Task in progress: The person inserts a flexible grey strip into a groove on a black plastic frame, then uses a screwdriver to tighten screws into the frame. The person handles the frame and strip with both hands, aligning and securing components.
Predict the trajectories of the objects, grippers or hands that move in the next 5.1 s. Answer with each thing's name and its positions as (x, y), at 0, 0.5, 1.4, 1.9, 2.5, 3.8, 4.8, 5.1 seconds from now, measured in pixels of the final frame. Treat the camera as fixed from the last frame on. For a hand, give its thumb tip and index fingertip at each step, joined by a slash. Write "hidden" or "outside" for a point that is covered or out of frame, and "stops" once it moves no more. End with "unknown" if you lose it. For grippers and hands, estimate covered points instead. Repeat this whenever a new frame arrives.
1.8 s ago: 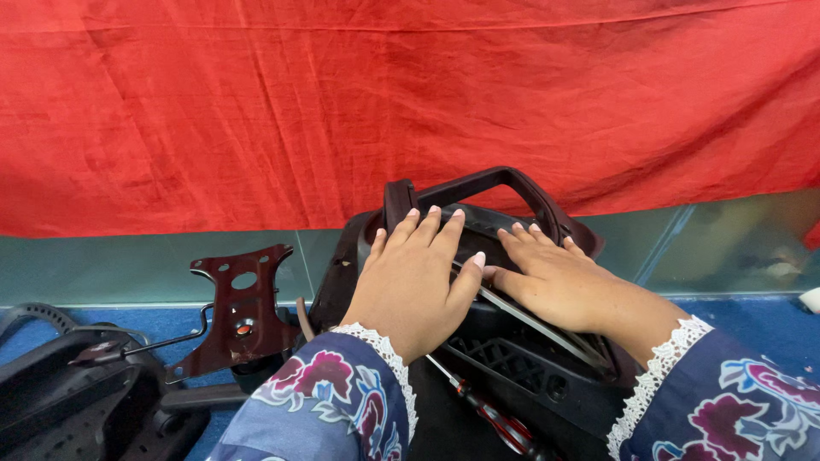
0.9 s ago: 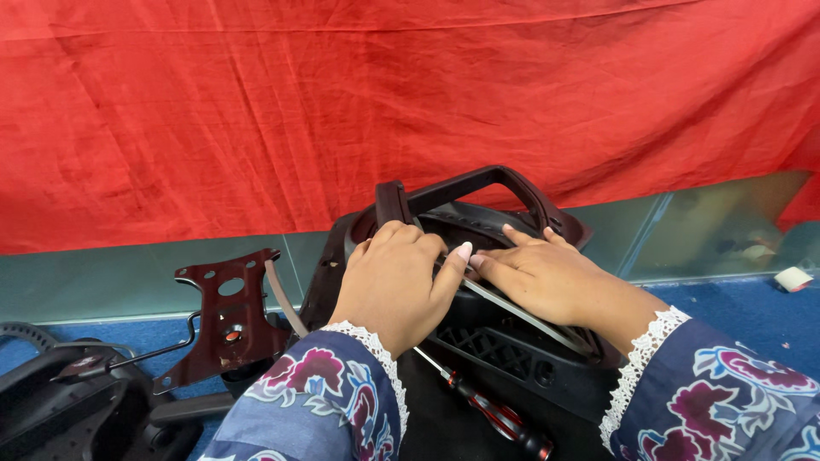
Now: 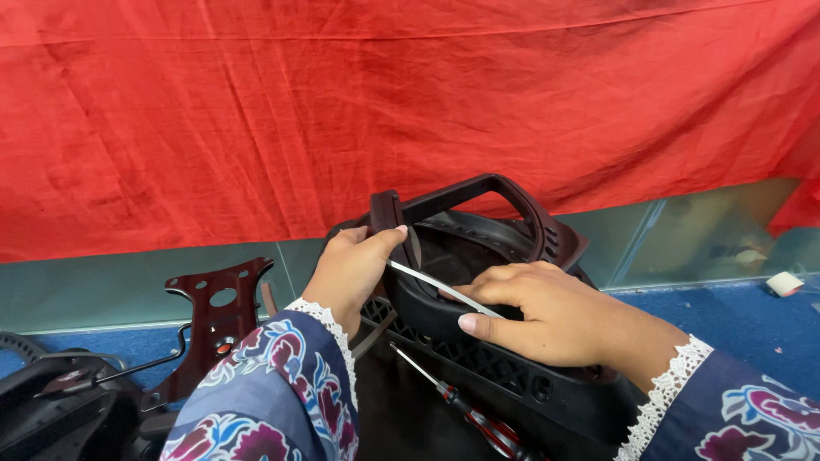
black plastic armrest frame: (442, 320) (438, 317) (422, 333) (397, 321) (409, 341) (410, 345) (422, 351) (422, 353)
curved grey strip: (480, 309) (478, 303) (513, 279) (568, 271) (620, 270) (590, 240) (435, 266) (457, 270)
left hand: (398, 229)/(400, 240) (399, 240)/(407, 235) (354, 252)/(366, 235) (324, 257)/(329, 233) (336, 280)/(342, 256) (339, 284)/(339, 264) (355, 285)/(353, 264) (356, 289)/(354, 266)
right hand: (467, 325)/(454, 306) (469, 318)/(448, 292) (511, 293)/(490, 259) (545, 282)/(542, 276) (639, 221)/(636, 216) (591, 214)/(588, 204) (502, 272)/(432, 236) (534, 266)/(455, 244)

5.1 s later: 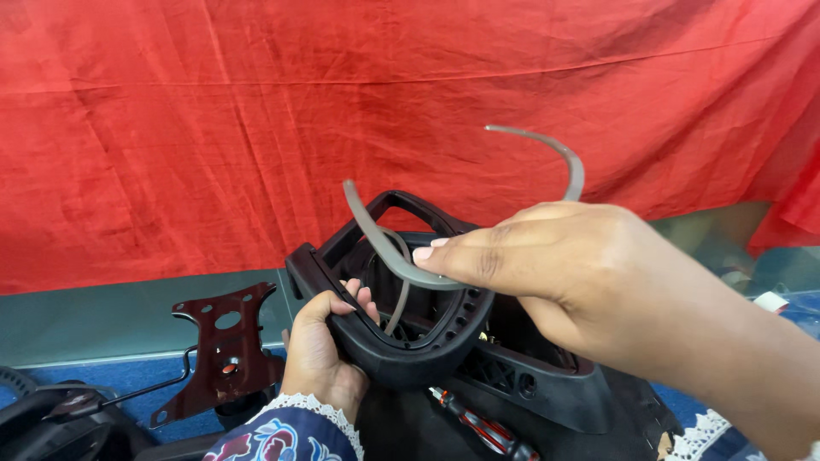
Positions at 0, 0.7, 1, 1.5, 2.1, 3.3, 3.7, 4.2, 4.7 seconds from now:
black plastic armrest frame: (410, 368) (400, 380) (410, 385) (409, 388) (406, 391) (408, 398) stops
curved grey strip: (436, 282) (430, 365) (442, 355) (422, 331) (410, 345) (399, 362) (393, 363) (394, 358) (398, 358)
left hand: (347, 307)/(345, 284) (349, 307)/(354, 283) (356, 308)/(359, 278) (359, 292)/(367, 271) (345, 286)/(360, 275) (344, 264)/(354, 272) (348, 264)/(355, 267) stops
right hand: (501, 277)/(431, 258) (454, 378)/(421, 349) (459, 379)/(429, 336) (438, 348)/(419, 327) (431, 360)/(407, 344) (422, 374)/(407, 358) (404, 381)/(387, 359) (410, 376)/(395, 357) (413, 374)/(404, 353)

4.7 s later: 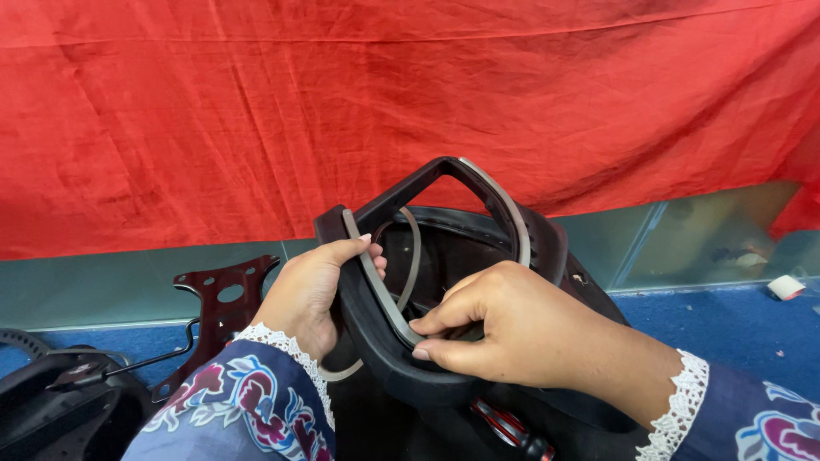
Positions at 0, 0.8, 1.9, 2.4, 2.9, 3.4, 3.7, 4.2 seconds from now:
black plastic armrest frame: (423, 385) (428, 383) (431, 385) (451, 395) (464, 404) (473, 405) (474, 403) (484, 405)
curved grey strip: (413, 341) (435, 355) (440, 356) (460, 365) (473, 375) (485, 374) (485, 373) (496, 374)
left hand: (364, 239)/(371, 246) (359, 244)/(371, 251) (348, 221)/(352, 242) (343, 219)/(340, 243) (343, 228)/(347, 249) (345, 230)/(354, 250) (351, 245)/(356, 257) (368, 253)/(376, 257)
right hand: (429, 359)/(419, 337) (387, 310)/(404, 341) (384, 314)/(391, 327) (399, 323)/(387, 323) (377, 275)/(368, 292) (379, 279)/(378, 293) (378, 281)/(379, 294) (366, 234)/(379, 259)

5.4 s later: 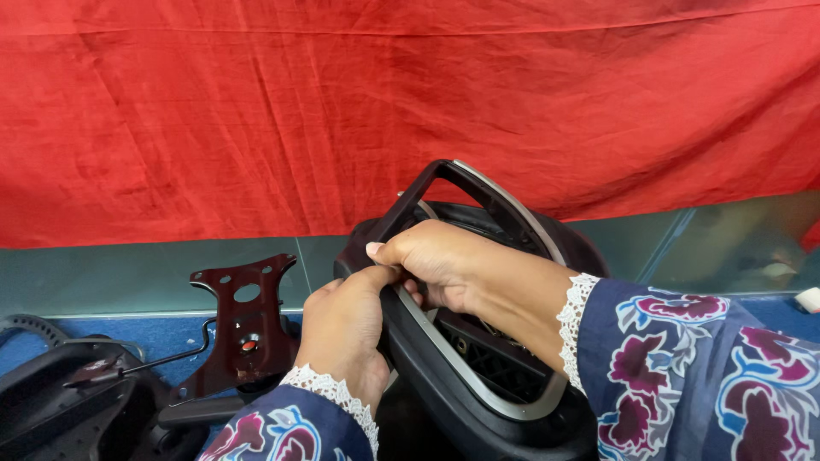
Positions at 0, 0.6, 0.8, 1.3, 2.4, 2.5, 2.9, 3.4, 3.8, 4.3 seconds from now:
black plastic armrest frame: (502, 434) (508, 430) (509, 431) (509, 430) (517, 428) (517, 431) (516, 429) stops
curved grey strip: (520, 412) (523, 404) (523, 405) (521, 399) (532, 398) (532, 402) (530, 398) (533, 392) (534, 383) (531, 392)
left hand: (391, 268)/(391, 273) (402, 266)/(403, 269) (401, 266)/(405, 266) (401, 251)/(397, 256) (405, 264)/(393, 271) (405, 269)/(400, 269) (405, 270)/(406, 269) (403, 263)/(400, 266) (401, 260)/(397, 265) (398, 258)/(395, 263)
right hand: (366, 249)/(384, 263) (375, 243)/(388, 267) (376, 246)/(384, 264) (380, 233)/(384, 249) (377, 244)/(392, 254) (376, 242)/(389, 251) (375, 241)/(384, 252) (376, 245)/(387, 260) (438, 304)/(442, 311) (444, 320)/(443, 320)

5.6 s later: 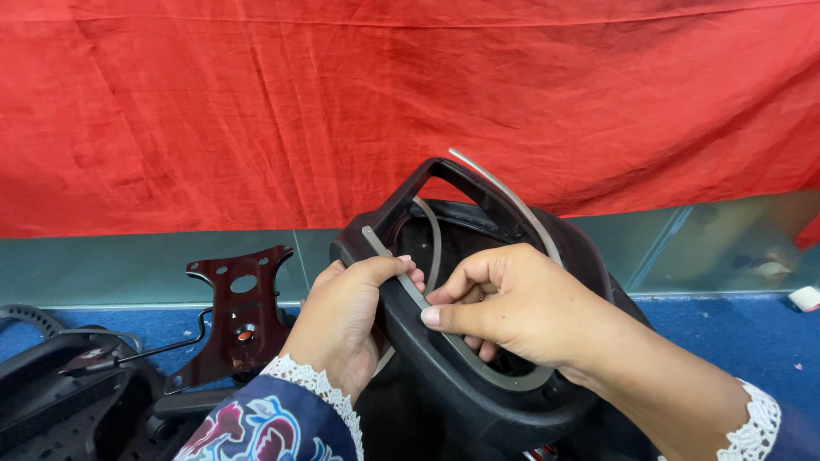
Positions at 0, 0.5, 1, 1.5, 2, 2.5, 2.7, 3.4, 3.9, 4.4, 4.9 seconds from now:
black plastic armrest frame: (512, 414) (510, 415) (518, 424) (515, 423) (512, 426) (520, 426) (520, 425) (519, 426) (519, 416) (519, 397) (512, 389)
curved grey strip: (520, 383) (520, 387) (531, 397) (527, 396) (526, 403) (529, 399) (528, 398) (525, 399) (527, 387) (525, 363) (517, 356)
left hand: (404, 256)/(402, 257) (397, 252)/(389, 264) (403, 259)/(391, 275) (392, 260)/(385, 278) (398, 266)/(391, 274) (407, 263)/(363, 284) (406, 265)/(381, 282) (405, 264)/(397, 274) (409, 255)/(403, 258) (422, 263)/(438, 282) (413, 256)/(432, 280)
right hand: (418, 313)/(430, 320) (420, 298)/(415, 307) (416, 274)/(417, 291) (377, 225)/(368, 259) (364, 235)/(360, 252) (472, 227)/(482, 213) (522, 231)/(528, 217) (537, 216)/(520, 205) (543, 236)/(526, 206) (543, 230)/(536, 215) (516, 351)/(528, 360)

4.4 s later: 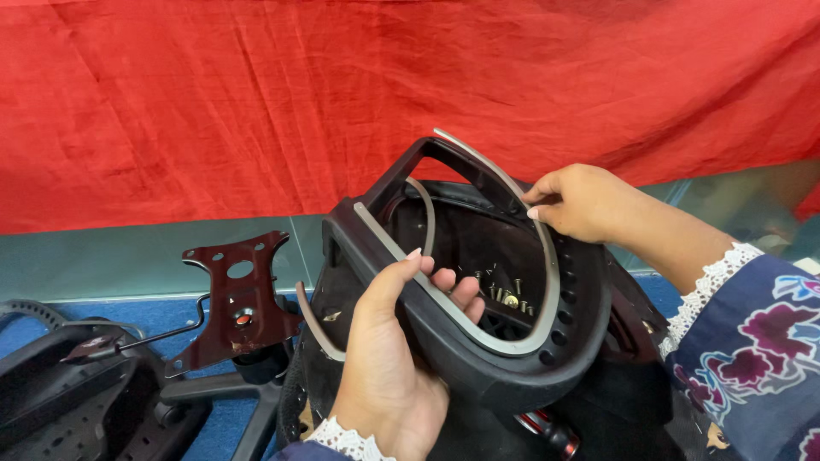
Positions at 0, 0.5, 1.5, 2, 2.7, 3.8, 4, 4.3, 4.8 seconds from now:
black plastic armrest frame: (510, 382) (503, 375) (503, 374) (504, 375) (519, 369) (541, 385) (545, 386) (541, 391) (540, 401)
curved grey strip: (516, 348) (508, 342) (508, 346) (512, 345) (526, 338) (552, 354) (555, 354) (552, 360) (552, 370)
left hand: (408, 252)/(426, 270) (399, 245)/(419, 268) (404, 254)/(422, 273) (403, 257)/(402, 273) (325, 213)/(290, 277) (385, 212)/(379, 206) (386, 214)/(377, 205) (374, 201)/(379, 206) (371, 206)/(377, 197)
right hand: (531, 216)/(525, 201) (507, 337)/(520, 346) (503, 338)/(506, 354) (426, 284)/(431, 300) (425, 251)/(417, 279) (403, 248)/(394, 265) (407, 247)/(395, 263) (388, 219)/(374, 234) (374, 230)/(363, 233)

